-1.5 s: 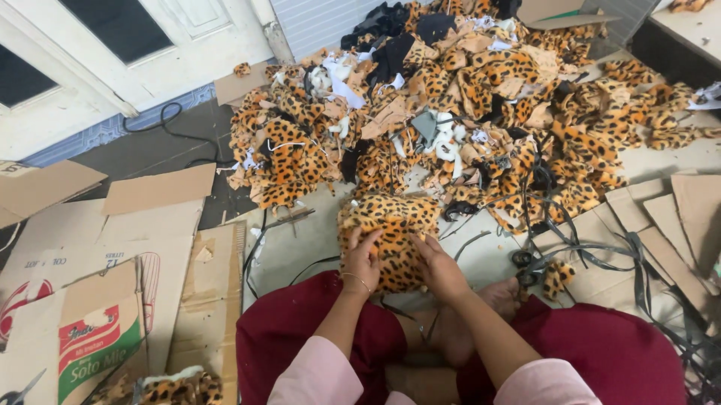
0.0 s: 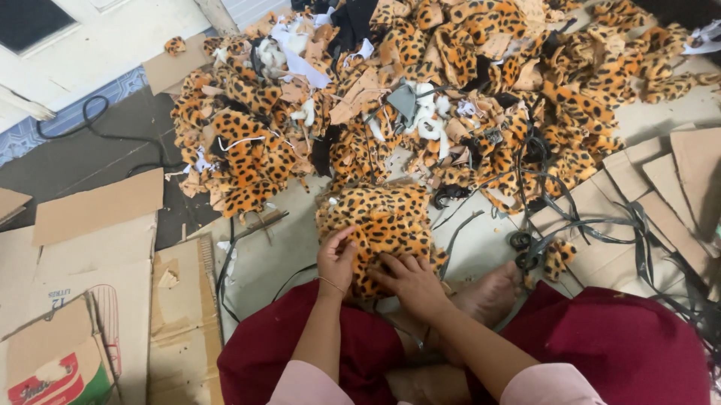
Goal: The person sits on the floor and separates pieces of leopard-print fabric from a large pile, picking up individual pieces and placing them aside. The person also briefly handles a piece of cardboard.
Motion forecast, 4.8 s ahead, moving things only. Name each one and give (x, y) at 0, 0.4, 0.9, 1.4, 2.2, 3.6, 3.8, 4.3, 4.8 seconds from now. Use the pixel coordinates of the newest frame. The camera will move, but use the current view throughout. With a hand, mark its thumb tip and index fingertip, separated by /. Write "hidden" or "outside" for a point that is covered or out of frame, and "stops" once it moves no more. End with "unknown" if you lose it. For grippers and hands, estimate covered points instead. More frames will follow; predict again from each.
leopard-print fabric piece: (385, 247) (385, 245) (381, 243) (383, 229) stops
cardboard piece with green print: hidden hidden hidden hidden hidden (578, 200) (600, 189) (587, 103) (691, 81)
plain brown cardboard piece: hidden hidden hidden hidden hidden hidden hidden (579, 157) (673, 152)
left hand: (355, 244)/(356, 226) (344, 241)/(348, 218) (370, 249)/(347, 221) (382, 244)/(348, 219) (346, 236)/(321, 239) (518, 220)/(516, 206) (544, 202)/(533, 192) (564, 131)/(548, 134) (597, 137)/(581, 118)
right hand: (388, 280)/(371, 270) (380, 292)/(362, 276) (402, 258)/(401, 239) (407, 252)/(418, 224) (417, 243)/(431, 224) (675, 184)/(674, 200) (690, 172)/(683, 178) (621, 157)/(606, 153) outside

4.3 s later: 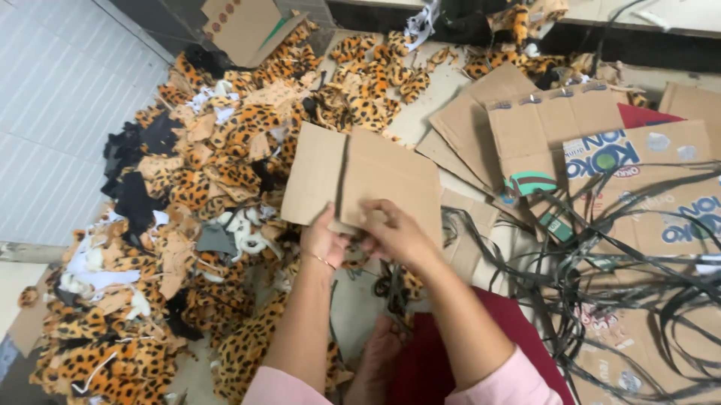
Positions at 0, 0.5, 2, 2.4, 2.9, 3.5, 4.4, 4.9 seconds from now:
cardboard piece with green print: (327, 178) (338, 157) outside outside outside outside stops
plain brown cardboard piece: (392, 183) (437, 151) (403, 220) stops
leopard-print fabric strip with tan backing: hidden hidden hidden hidden hidden (205, 314) (59, 391) (183, 379)
left hand: (336, 200)/(337, 200) (330, 218)/(319, 202) (261, 404)/(245, 398) outside outside/(250, 370) outside/(253, 370) (259, 388)/(245, 383) (204, 391)/(178, 372)
right hand: (360, 221)/(363, 210) (443, 202)/(444, 159) (306, 351)/(302, 329) (289, 369)/(274, 352) (284, 388)/(252, 361) (225, 337)/(219, 327) (59, 383)/(39, 363) (177, 370)/(173, 365)

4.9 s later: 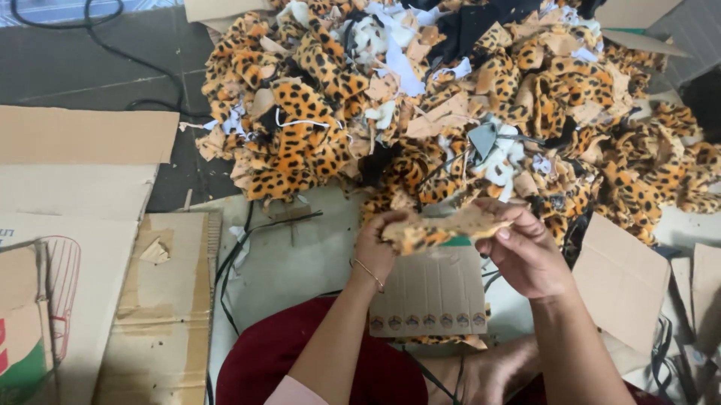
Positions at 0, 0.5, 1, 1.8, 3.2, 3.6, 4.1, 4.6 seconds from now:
leopard-print fabric strip with tan backing: (439, 228) (443, 249) (430, 245) (482, 268) (432, 258) (428, 255) (428, 245) (426, 240)
left hand: (403, 244)/(404, 209) (405, 252)/(395, 236) (388, 245)/(371, 212) (415, 246)/(420, 254) (393, 244)/(383, 218) (375, 243)/(372, 213) (376, 241)/(368, 219) (378, 234)/(363, 217)
right hand: (499, 231)/(500, 224) (519, 236)/(519, 238) (484, 245)/(506, 233) (558, 262)/(557, 259) (481, 241)/(483, 240) (486, 248)/(501, 223) (486, 241)/(503, 218) (487, 232)/(502, 216)

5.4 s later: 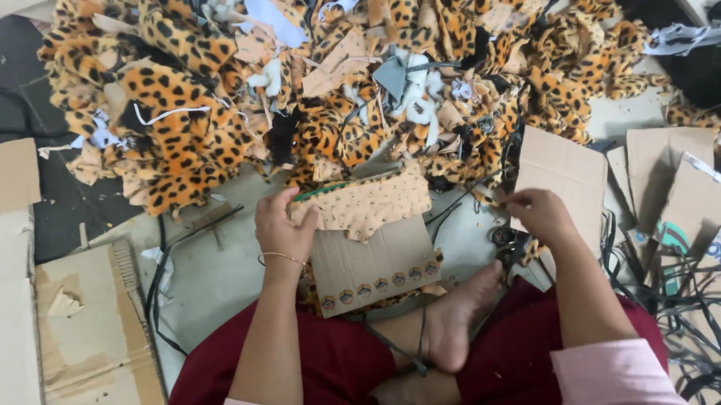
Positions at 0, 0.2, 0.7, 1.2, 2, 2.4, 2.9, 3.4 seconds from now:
leopard-print fabric strip with tan backing: (363, 202) (376, 203) (362, 207) (362, 207) (362, 207) (362, 207) (347, 204) (374, 192)
black-handled scissors: (509, 244) (506, 247) (480, 245) (437, 243) (475, 203) (478, 217) (508, 295) (565, 294)
left hand: (316, 212)/(298, 193) (350, 227)/(343, 205) (375, 238)/(372, 218) (422, 234)/(424, 225) (425, 231)/(423, 226) (417, 216)/(453, 240) (394, 214)/(400, 213) (470, 230)/(454, 248)
right hand: (508, 207)/(510, 199) (490, 237)/(495, 220) (476, 213)/(468, 201) (449, 237)/(452, 228) (444, 215)/(461, 189) (442, 224)/(463, 194) (480, 302)/(460, 270) (516, 290)/(489, 257)

